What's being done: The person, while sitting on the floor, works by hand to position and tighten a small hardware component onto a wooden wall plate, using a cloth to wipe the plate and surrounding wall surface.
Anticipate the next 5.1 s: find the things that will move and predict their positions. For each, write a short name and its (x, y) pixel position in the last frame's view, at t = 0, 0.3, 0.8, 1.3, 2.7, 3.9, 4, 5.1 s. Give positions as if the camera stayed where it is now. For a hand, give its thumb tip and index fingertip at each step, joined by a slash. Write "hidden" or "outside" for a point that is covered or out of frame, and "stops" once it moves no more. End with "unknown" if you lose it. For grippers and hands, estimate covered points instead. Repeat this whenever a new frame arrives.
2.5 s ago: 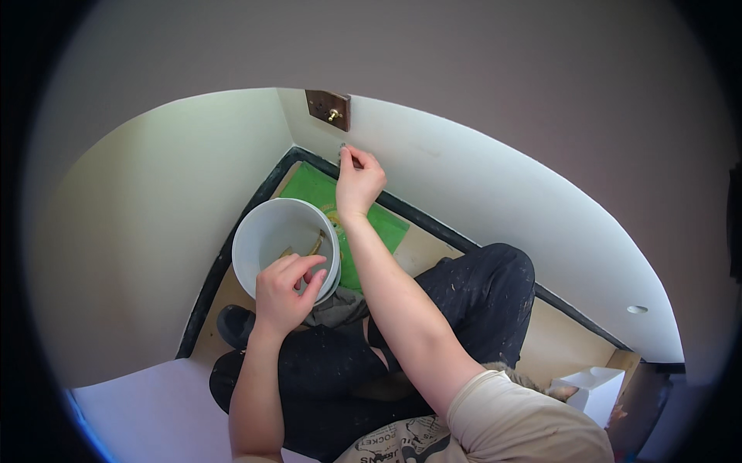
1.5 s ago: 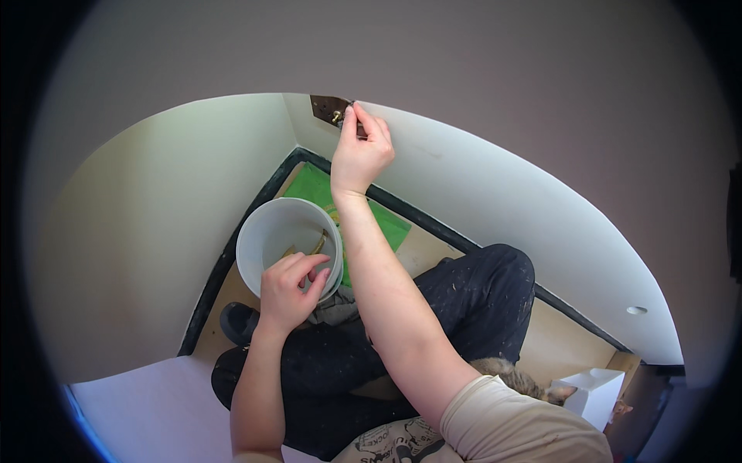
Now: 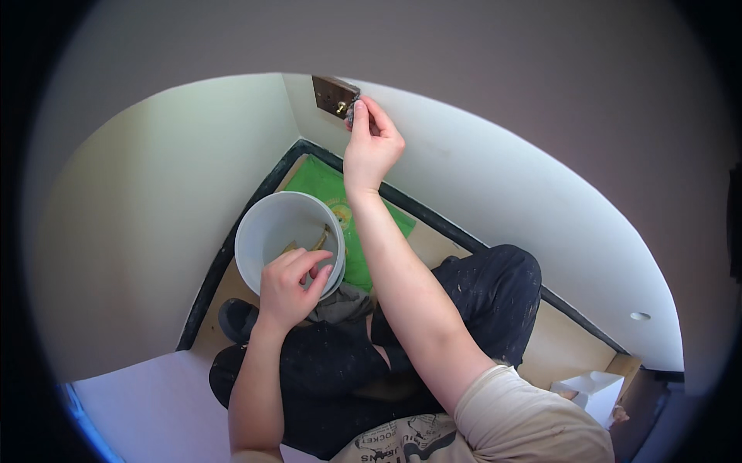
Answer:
small steel wool scrubber: (351, 115) (351, 114) (353, 121) (352, 137) hidden (363, 225) (367, 227) (300, 78)
left hand: (326, 271)/(327, 260) (326, 269)/(326, 259) (327, 270)/(327, 260) (327, 270)/(326, 260) (334, 267)/(332, 258) (382, 221)/(377, 204) (385, 218)/(380, 201) (313, 73)/(312, 73)
right hand: (362, 112)/(362, 106) (363, 109)/(364, 103) (361, 105)/(361, 99) (359, 123)/(359, 117) (353, 97)/(351, 88) (384, 211)/(390, 213) (382, 209)/(390, 212) (388, 194)/(383, 200)

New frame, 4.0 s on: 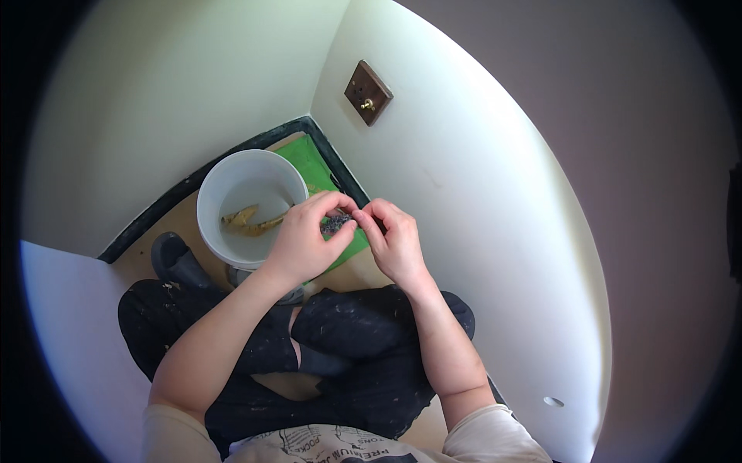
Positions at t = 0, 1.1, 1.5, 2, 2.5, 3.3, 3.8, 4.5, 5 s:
small steel wool scrubber: (336, 222) (346, 59) (345, 58) (343, 55) (345, 47) (348, 55) hidden hidden hidden
left hand: (358, 221)/(360, 204) (359, 62)/(359, 61) (355, 63)/(353, 65) (349, 56)/(351, 58) (358, 51)/(360, 50) (358, 64)/(359, 58) (353, 60)/(356, 62) (337, 59)/(342, 62) (357, 60)/(358, 62)

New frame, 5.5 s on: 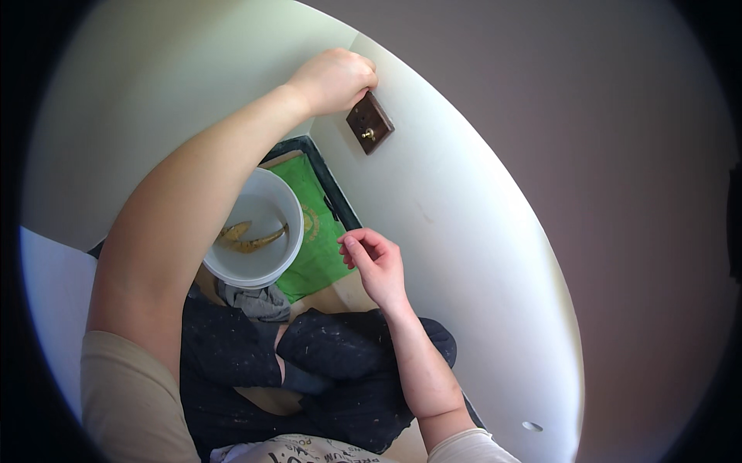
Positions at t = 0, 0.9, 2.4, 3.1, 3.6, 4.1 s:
left hand: (358, 86)/(361, 89) (346, 81)/(347, 81) (365, 94)/(368, 94) (361, 90)/(360, 93) (370, 102)/(368, 104) (362, 131)/(362, 131)

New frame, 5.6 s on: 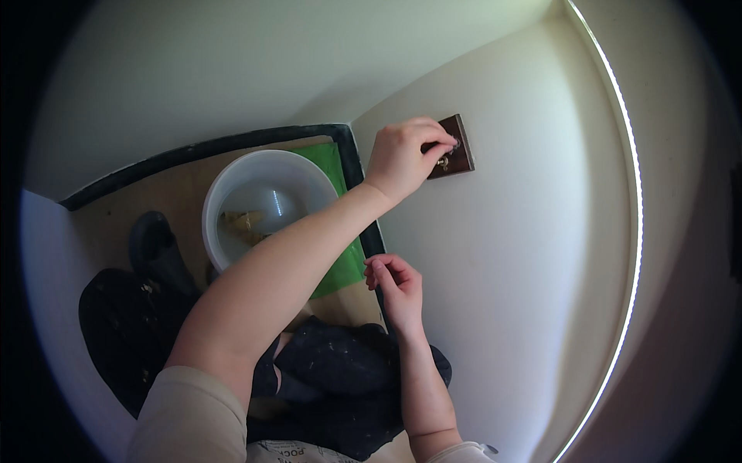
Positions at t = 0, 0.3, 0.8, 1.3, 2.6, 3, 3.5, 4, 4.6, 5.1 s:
small steel wool scrubber: (451, 146) (445, 123) (448, 123) (453, 125) (440, 147) (440, 150) (438, 158) (415, 162) (440, 168) (421, 177)
left hand: (448, 142)/(448, 139) (446, 131)/(446, 129) (448, 129)/(449, 126) (453, 131)/(454, 128) (431, 148)/(432, 145) (438, 146)/(438, 143) (436, 150)/(440, 145) (417, 154)/(420, 144) (443, 154)/(440, 150) (420, 167)/(418, 162)

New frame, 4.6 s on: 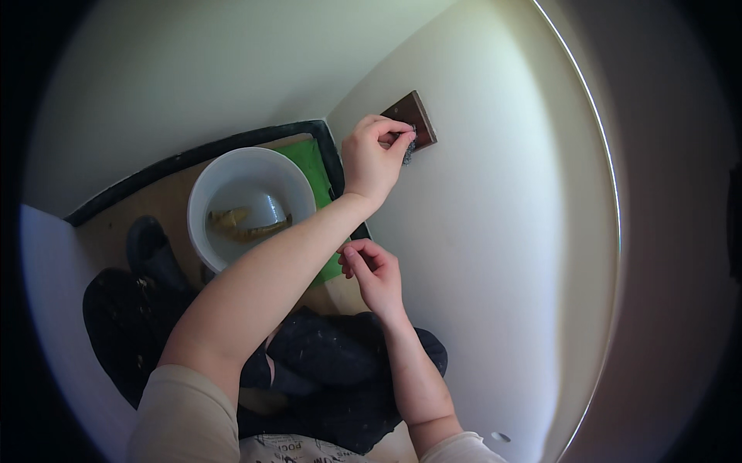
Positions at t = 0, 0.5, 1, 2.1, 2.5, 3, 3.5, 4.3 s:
small steel wool scrubber: (408, 150) (393, 163) (397, 174) (333, 318) (361, 246) (392, 171) (394, 139) (391, 140)
left hand: (409, 136)/(406, 133) (392, 153)/(389, 148) (394, 166)/(391, 164) (308, 307)/(310, 301) (309, 313)/(287, 312) (283, 275)/(269, 283) (294, 289)/(278, 295) (298, 292)/(281, 298)
right hand: (346, 249)/(339, 252) (349, 250)/(343, 253) (354, 248)/(347, 247) (327, 304)/(315, 296) (300, 323)/(287, 316) (403, 171)/(411, 170) (416, 148)/(415, 154) (407, 147)/(397, 154)

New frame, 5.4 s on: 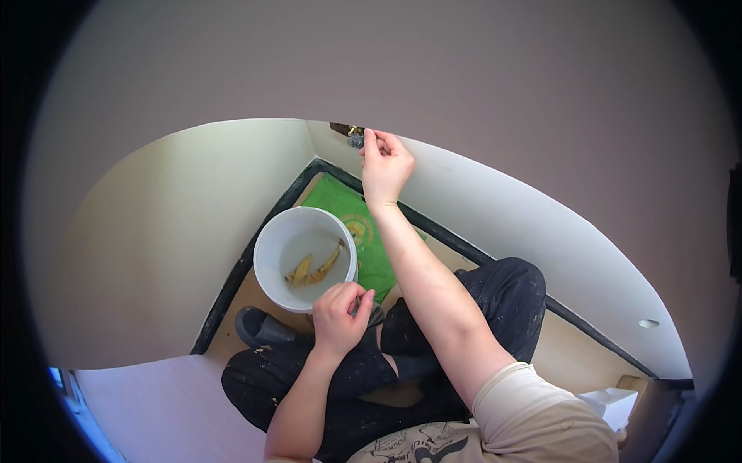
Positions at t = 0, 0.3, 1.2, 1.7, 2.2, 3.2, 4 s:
small steel wool scrubber: (356, 140) (355, 154) (354, 161) (339, 260) (403, 239) stops
grey cloth: (376, 315) (376, 315) (376, 315) (376, 315) (358, 320) (437, 303) (370, 277)
left hand: (371, 291)/(359, 301) (368, 293)/(358, 303) (371, 296)/(359, 305) (402, 345)/(387, 345) (369, 339)/(357, 326) (406, 308)/(398, 290) (409, 244)/(379, 210)
right hand: (370, 137)/(371, 137) (367, 143)/(367, 144) (362, 152)/(365, 154) (326, 265)/(326, 265) (374, 317)/(376, 314) (460, 315)/(436, 271) (469, 212)/(458, 207)

